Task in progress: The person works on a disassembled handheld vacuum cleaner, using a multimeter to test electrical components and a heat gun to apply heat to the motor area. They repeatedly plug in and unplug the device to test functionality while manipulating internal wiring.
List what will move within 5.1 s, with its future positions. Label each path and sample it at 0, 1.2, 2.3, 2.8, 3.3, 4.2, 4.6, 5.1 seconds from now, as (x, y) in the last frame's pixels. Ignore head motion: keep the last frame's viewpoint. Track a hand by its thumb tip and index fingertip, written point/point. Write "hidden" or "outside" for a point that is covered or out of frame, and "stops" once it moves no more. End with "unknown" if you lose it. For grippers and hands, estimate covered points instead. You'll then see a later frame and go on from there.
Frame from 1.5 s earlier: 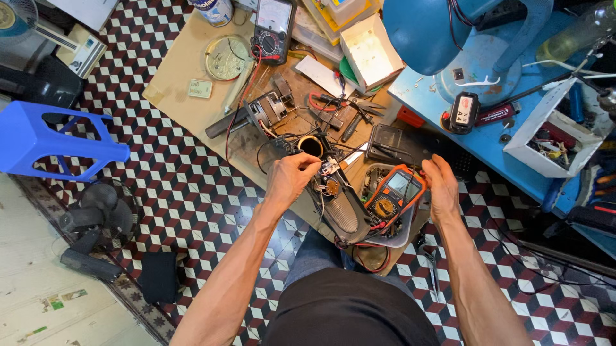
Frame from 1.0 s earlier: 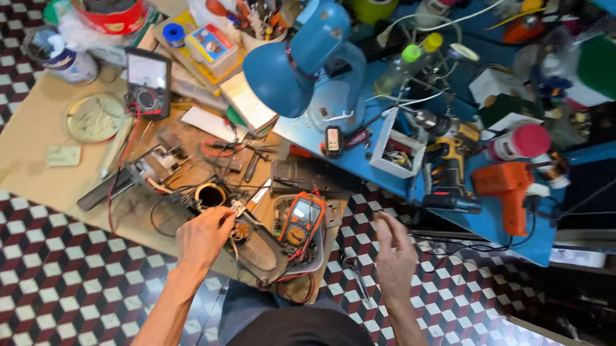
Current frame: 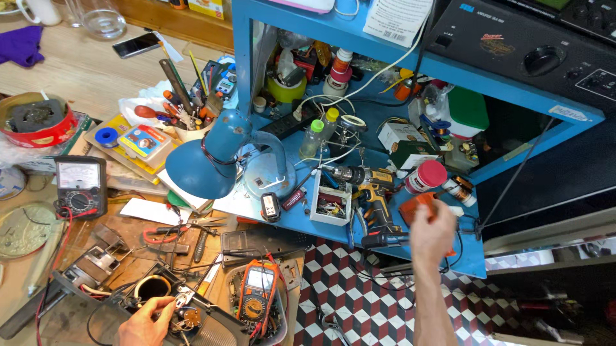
orange soldering gun: (420, 210) (411, 228) (337, 163) (330, 170) (275, 245) (220, 281) stops
left hand: (173, 306)/(168, 297) (173, 295)/(170, 292) (161, 263)/(158, 261) (143, 266)/(141, 264) (164, 274)/(161, 273) (160, 279)/(157, 279) stops
right hand: (421, 208)/(430, 204) (374, 228)/(377, 223) (313, 172)/(318, 176) (307, 182)/(315, 181) (250, 256)/(275, 222) (195, 303)/(203, 300) (194, 300)/(202, 296) (194, 298)/(201, 295)

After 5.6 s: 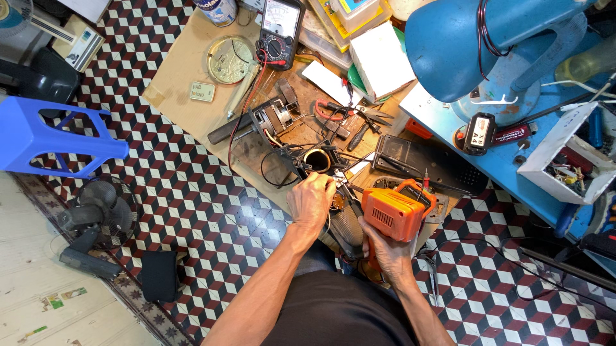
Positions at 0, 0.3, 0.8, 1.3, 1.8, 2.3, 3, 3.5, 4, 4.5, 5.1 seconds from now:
orange soldering gun: (391, 216) (392, 215) (388, 216) (391, 215) (392, 212) (392, 211) (395, 211) (393, 211) (392, 208) (397, 207) (398, 206)

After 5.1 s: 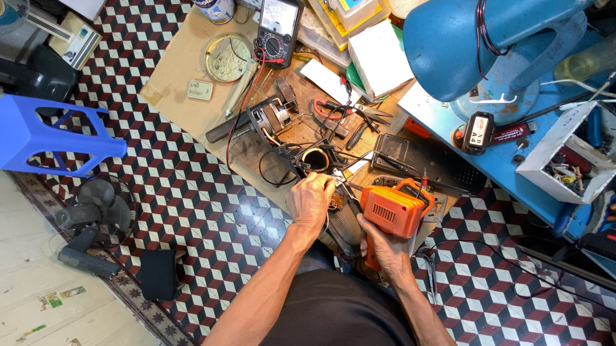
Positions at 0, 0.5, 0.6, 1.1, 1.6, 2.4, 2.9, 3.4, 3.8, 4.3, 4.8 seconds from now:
orange soldering gun: (391, 212) (403, 222) (411, 229) (439, 283) outside outside outside outside outside outside hidden
left hand: (334, 182)/(331, 180) (335, 182)/(332, 180) (335, 183)/(331, 182) (334, 195)/(331, 190) (332, 216)/(328, 212) (335, 227)/(330, 220) (337, 214)/(335, 214) (335, 209)/(332, 208) (335, 211)/(332, 210) (337, 211)/(334, 209) (313, 239)/(302, 219)
right hand: (362, 223)/(365, 220) (375, 228)/(376, 223) (381, 233)/(382, 229) (406, 282)/(414, 275) outside outside outside (532, 317)/(555, 310) (486, 298)/(494, 290) (487, 298)/(495, 287) (477, 276)/(478, 267)

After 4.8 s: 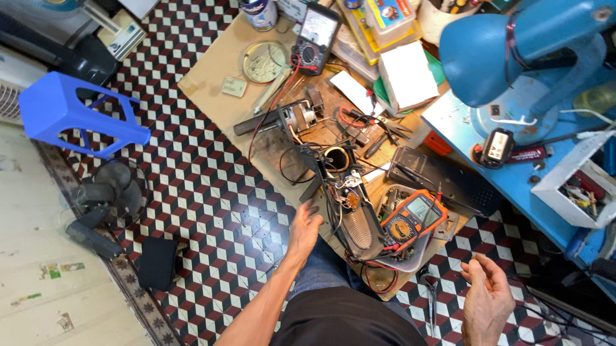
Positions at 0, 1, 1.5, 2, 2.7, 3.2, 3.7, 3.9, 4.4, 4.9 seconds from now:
black power cord with plug: (282, 164) (282, 164) (282, 164) (282, 164) (282, 164) (282, 164) (246, 163) (214, 141) (171, 116) (262, 112)
left hand: (320, 216)/(312, 198) (330, 226)/(324, 220) (329, 213)/(325, 207) (315, 214)/(321, 221) (336, 241)/(335, 235) (322, 272)/(325, 252) (258, 162)/(255, 158) (232, 143)/(238, 148) (202, 127)/(202, 108) (283, 120)/(287, 120)
right hand: (476, 261)/(478, 255) (457, 265)/(458, 258) (453, 270)/(453, 262) (452, 276)/(452, 268) (440, 271)/(440, 263) (421, 259)/(421, 252) (388, 283)/(394, 281) (335, 272)/(344, 271) (239, 225)/(251, 222) (287, 274)/(297, 273)

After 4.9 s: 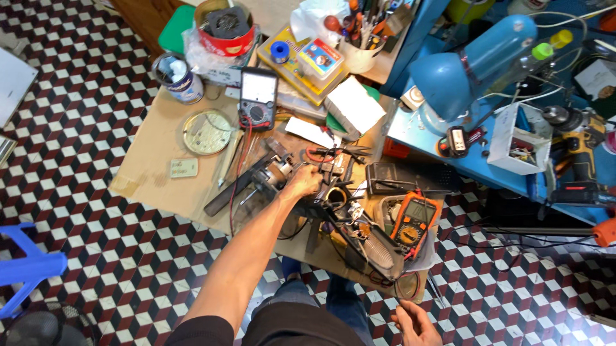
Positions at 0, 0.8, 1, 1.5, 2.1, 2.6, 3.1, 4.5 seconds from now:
black power cord with plug: (316, 173) (343, 156) (317, 139) (284, 170) (312, 248) (333, 249) (304, 208) (319, 142)
left hand: (326, 174)/(325, 172) (348, 150)/(345, 157) (330, 138)/(332, 145) (289, 165)/(299, 164) (310, 268)/(311, 265) (293, 220)/(295, 210) (314, 156)/(314, 161) (319, 98)/(313, 107)
right hand: (400, 308)/(402, 303) (465, 280)/(464, 277) (458, 267)/(458, 263) (403, 246)/(401, 239) (326, 251)/(325, 241) (346, 245)/(344, 256) (317, 213)/(317, 218) (323, 218)/(326, 220)

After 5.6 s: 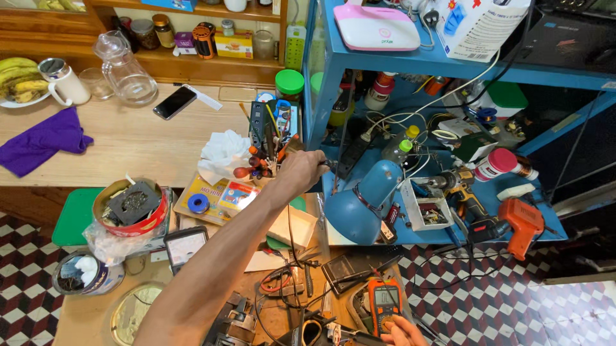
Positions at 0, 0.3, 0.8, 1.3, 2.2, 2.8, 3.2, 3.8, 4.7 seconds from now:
black power cord with plug: (293, 221) (352, 168) (377, 153) (372, 150) (373, 151) (374, 149) (364, 151) (368, 155) (377, 153)
left hand: (326, 169)/(320, 165) (362, 158)/(366, 148) (378, 152)/(375, 146) (372, 148)/(368, 147) (374, 148)/(373, 146) (378, 141)/(379, 141) (370, 140)/(367, 143) (376, 142)/(377, 142) (376, 153)/(376, 152)
right hand: (396, 320)/(396, 309) (404, 301)/(400, 291) (423, 279)/(417, 274) (416, 260)/(411, 261) (410, 262)/(406, 264) (408, 265)/(405, 266) (409, 261)/(406, 261) (409, 263)/(407, 260) (439, 288)/(437, 281)

